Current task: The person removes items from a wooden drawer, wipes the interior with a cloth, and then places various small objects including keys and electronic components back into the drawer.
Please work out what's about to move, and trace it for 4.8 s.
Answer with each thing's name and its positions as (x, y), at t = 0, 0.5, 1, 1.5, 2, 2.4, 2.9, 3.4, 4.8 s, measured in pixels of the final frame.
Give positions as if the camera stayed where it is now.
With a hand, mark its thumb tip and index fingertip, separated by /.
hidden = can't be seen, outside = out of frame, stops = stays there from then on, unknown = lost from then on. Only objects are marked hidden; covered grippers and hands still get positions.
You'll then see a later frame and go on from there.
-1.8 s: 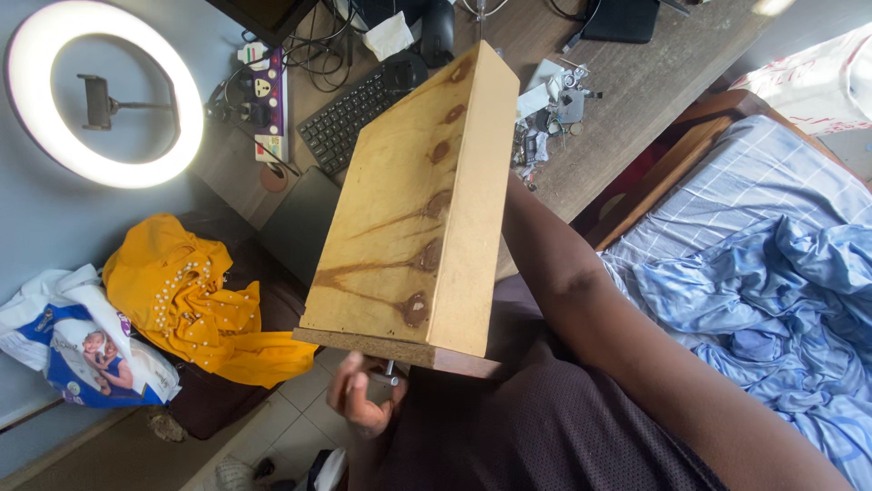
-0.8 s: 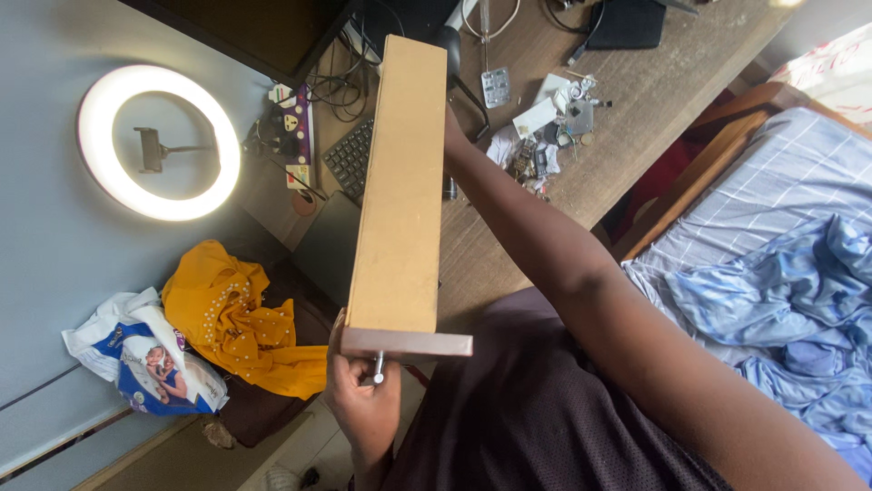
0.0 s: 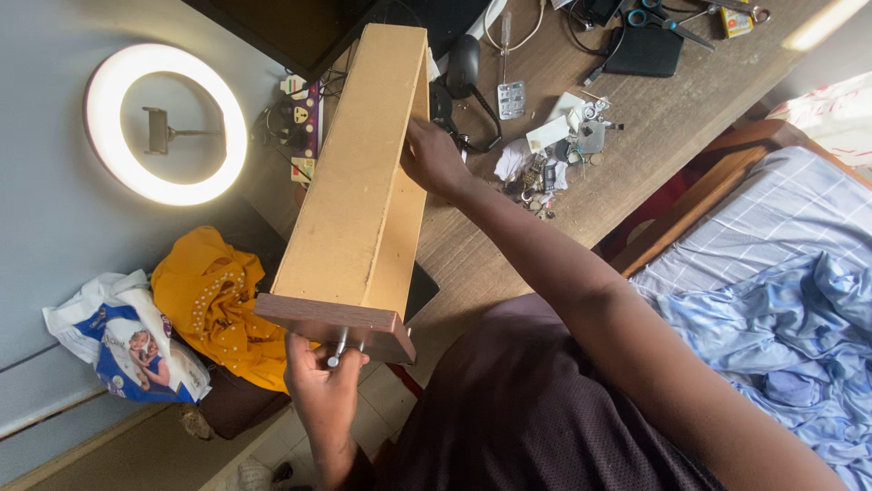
wooden drawer: (361, 198) (374, 185) (405, 183) (396, 186) (401, 189) (390, 183) (357, 214) (384, 228) (449, 297)
left hand: (355, 345)/(320, 316) (356, 338)/(328, 326) (363, 336)/(328, 299) (358, 339)/(318, 297) (375, 344)/(328, 301) (360, 339)/(325, 312) (330, 349)/(288, 309) (341, 355)/(302, 325) (433, 405)/(423, 369)
right hand: (396, 145)/(394, 132) (405, 175)/(393, 152) (426, 164)/(401, 163) (408, 183)/(400, 157) (405, 123)/(395, 120) (399, 137)/(390, 130) (379, 284)/(357, 263) (406, 269)/(403, 244) (578, 206)/(521, 192)

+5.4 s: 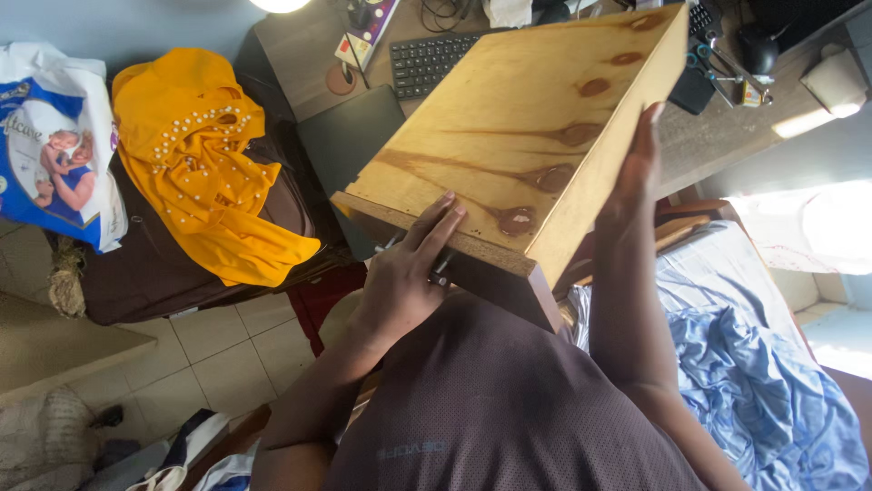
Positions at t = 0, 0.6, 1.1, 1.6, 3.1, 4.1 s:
wooden drawer: (515, 157) (617, 128) (633, 131) (652, 123) (377, 183) (435, 117)
black HP laptop: (349, 150) (349, 150) (381, 169) (381, 163) (39, 336) (256, 108)
left hand: (442, 265)/(457, 206) (488, 275)/(489, 223) (375, 221)/(360, 224) (379, 218)/(367, 216) (145, 420)/(109, 415) (276, 247)/(267, 234)
right hand: (658, 111)/(619, 91) (632, 94)/(654, 64) (624, 164)/(632, 140) (628, 178)/(639, 155) (306, 198)/(312, 185) (345, 162)/(345, 162)

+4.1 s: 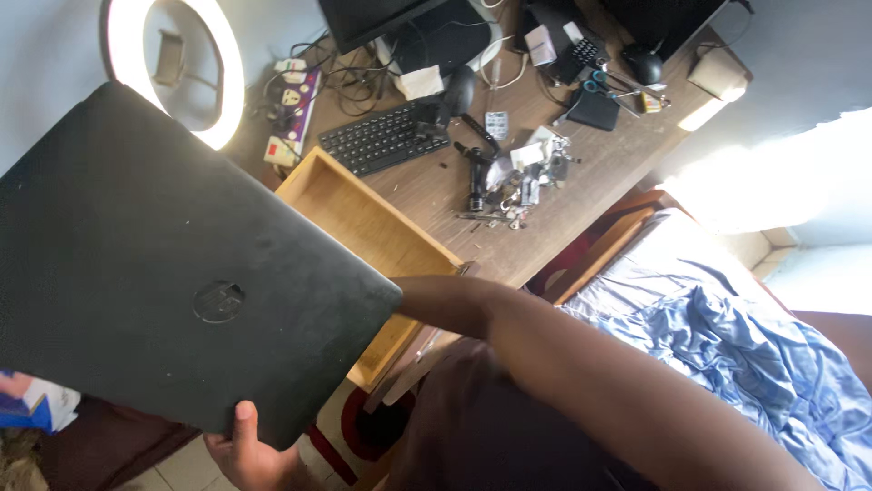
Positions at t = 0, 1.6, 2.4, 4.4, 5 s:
wooden drawer: (375, 252) (375, 252) (375, 252) (375, 252) (327, 312)
black HP laptop: (191, 280) (754, 49) outside (631, 33) (631, 33)
right hand: (295, 287)/(296, 286) outside outside outside (559, 243)/(545, 245)

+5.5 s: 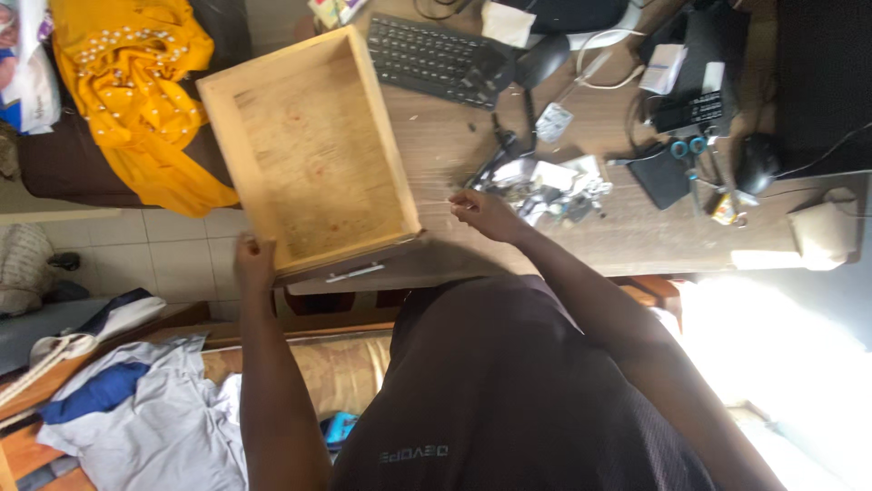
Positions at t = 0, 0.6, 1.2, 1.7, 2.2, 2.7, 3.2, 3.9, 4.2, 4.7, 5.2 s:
wooden drawer: (313, 157) (313, 145) (312, 125) (308, 160) (301, 189) (287, 165) (300, 150) (303, 124) stops
tiny dark component: (471, 127) (471, 127) (471, 127) (471, 127) (471, 127) (471, 127) (471, 127) (471, 127) (471, 127) (467, 101) (462, 107)
left hand: (271, 240)/(254, 235) (240, 204)/(236, 207) (196, 145)/(181, 106) (206, 139)/(206, 127) (213, 196)/(213, 190) (214, 207)/(217, 206) (242, 203)/(247, 205) (327, 134)/(324, 110) (481, 141)/(479, 124) (464, 111)/(468, 99) (469, 113)/(470, 107)
right hand: (453, 208)/(453, 200) (390, 195)/(404, 173) (384, 177)/(392, 165) (426, 185)/(419, 197) (379, 183)/(403, 163) (336, 225)/(359, 183) (366, 200)/(378, 154) (476, 218)/(471, 215) (539, 207)/(531, 203) (569, 213)/(560, 210) (528, 188)/(519, 187)

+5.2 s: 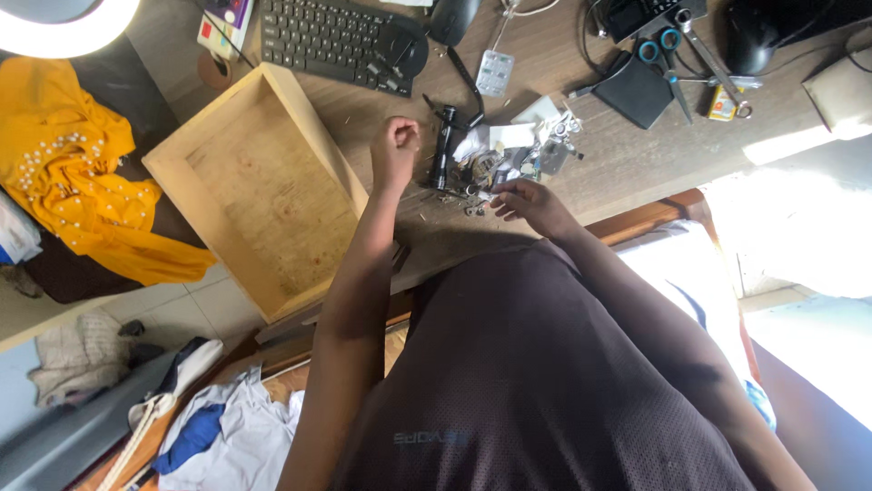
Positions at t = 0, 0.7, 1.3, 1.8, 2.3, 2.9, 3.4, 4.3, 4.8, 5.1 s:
white power adapter: (538, 113) (538, 113) (538, 113) (538, 113) (538, 113) (534, 128) (528, 152) (550, 172) (524, 204) (523, 210)
white paper strip: (512, 136) (512, 136) (512, 136) (509, 138) (518, 125) (448, 159) (457, 170) (529, 120) (473, 154) (478, 161)
tiny dark component: (406, 127) (414, 111) (457, 195) hidden hidden hidden hidden hidden hidden hidden
left hand: (414, 133)/(413, 127) (422, 119)/(419, 116) (460, 202)/(462, 203) (501, 142)/(500, 125) (508, 132)/(512, 112) (450, 146)/(458, 129) (458, 167)/(455, 136) (457, 163)/(459, 169) (455, 155)/(463, 155) (462, 161)/(474, 157)
right hand: (503, 196)/(495, 195) (485, 202)/(478, 200) (467, 203)/(465, 196) (533, 186)/(536, 179) (548, 176)/(549, 166) (543, 136)/(540, 109) (555, 128)/(516, 134) (554, 134)/(543, 137) (505, 179)/(498, 160) (496, 186)/(494, 183)

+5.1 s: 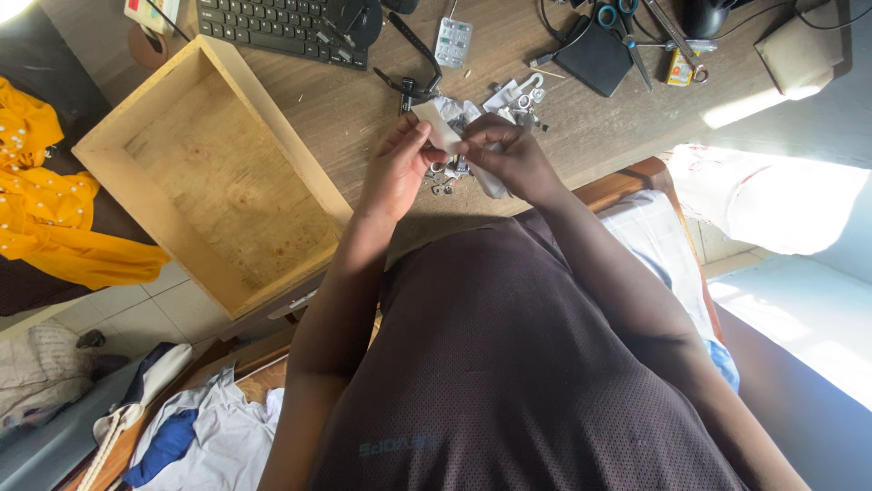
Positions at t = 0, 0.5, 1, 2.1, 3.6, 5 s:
white power adapter: (490, 177) (492, 150) (488, 178) (490, 179) (373, 225) (224, 103)
white paper strip: (439, 127) (441, 126) (435, 129) (469, 121) (313, 197) hidden
left hand: (421, 127)/(434, 122) (455, 145)/(435, 83) (449, 148)/(438, 88) (461, 147)/(457, 125) (216, 216)/(215, 203) (222, 112)/(209, 111)
right hand: (460, 152)/(458, 150) (463, 152)/(471, 151) (467, 151)/(463, 146) (478, 139)/(474, 143) (336, 191)/(337, 184) (294, 199)/(292, 172)

